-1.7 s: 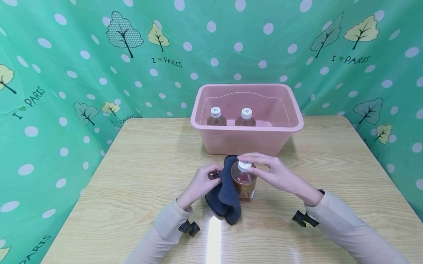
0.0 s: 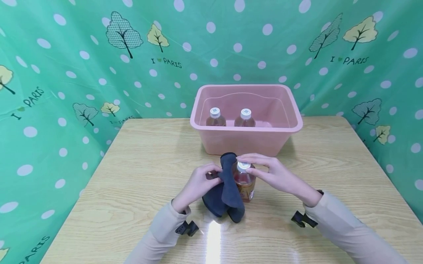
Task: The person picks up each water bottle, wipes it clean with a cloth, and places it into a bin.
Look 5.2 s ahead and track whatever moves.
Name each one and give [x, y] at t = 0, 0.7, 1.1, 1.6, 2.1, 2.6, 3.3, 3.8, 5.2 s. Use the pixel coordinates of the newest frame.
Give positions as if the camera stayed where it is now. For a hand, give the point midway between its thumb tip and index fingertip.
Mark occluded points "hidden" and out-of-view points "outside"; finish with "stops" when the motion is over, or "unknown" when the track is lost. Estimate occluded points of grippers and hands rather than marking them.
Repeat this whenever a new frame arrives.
tea bottle with white cap: [245, 183] [244, 182] [243, 182] [243, 182] [243, 182] [244, 182] [244, 182] [243, 182] [248, 169]
dark gray cloth: [225, 191] [225, 193] [224, 200] [223, 201] [224, 194] [224, 189] [224, 194] [223, 200] [220, 202]
left hand: [221, 177] [221, 179] [220, 183] [220, 185] [220, 180] [221, 175] [220, 180] [220, 183] [215, 185]

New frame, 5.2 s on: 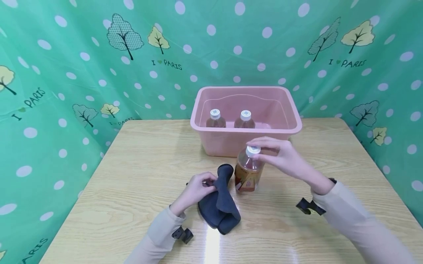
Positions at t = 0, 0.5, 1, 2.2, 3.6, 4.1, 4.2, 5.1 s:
tea bottle with white cap: [249, 170] [260, 153] [273, 126] [279, 95] [275, 120] [273, 122] stops
right hand: [250, 152] [263, 129] [281, 92] [286, 60] [274, 105] [272, 110] [272, 111] [271, 116]

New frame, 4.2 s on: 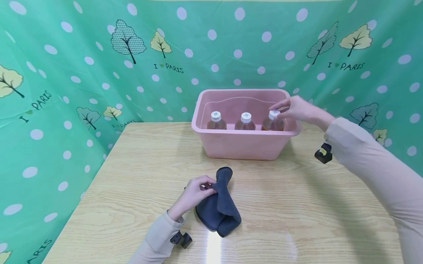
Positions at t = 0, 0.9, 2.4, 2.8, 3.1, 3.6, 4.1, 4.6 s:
dark gray cloth: [219, 205] [219, 205] [206, 197] [197, 190] [206, 193] [219, 197] stops
left hand: [215, 189] [214, 189] [201, 180] [194, 172] [205, 175] [220, 184] [220, 193] [215, 198]
right hand: [272, 113] [271, 118] [283, 144] [283, 167] [283, 173] [284, 178] [283, 180] [283, 181]

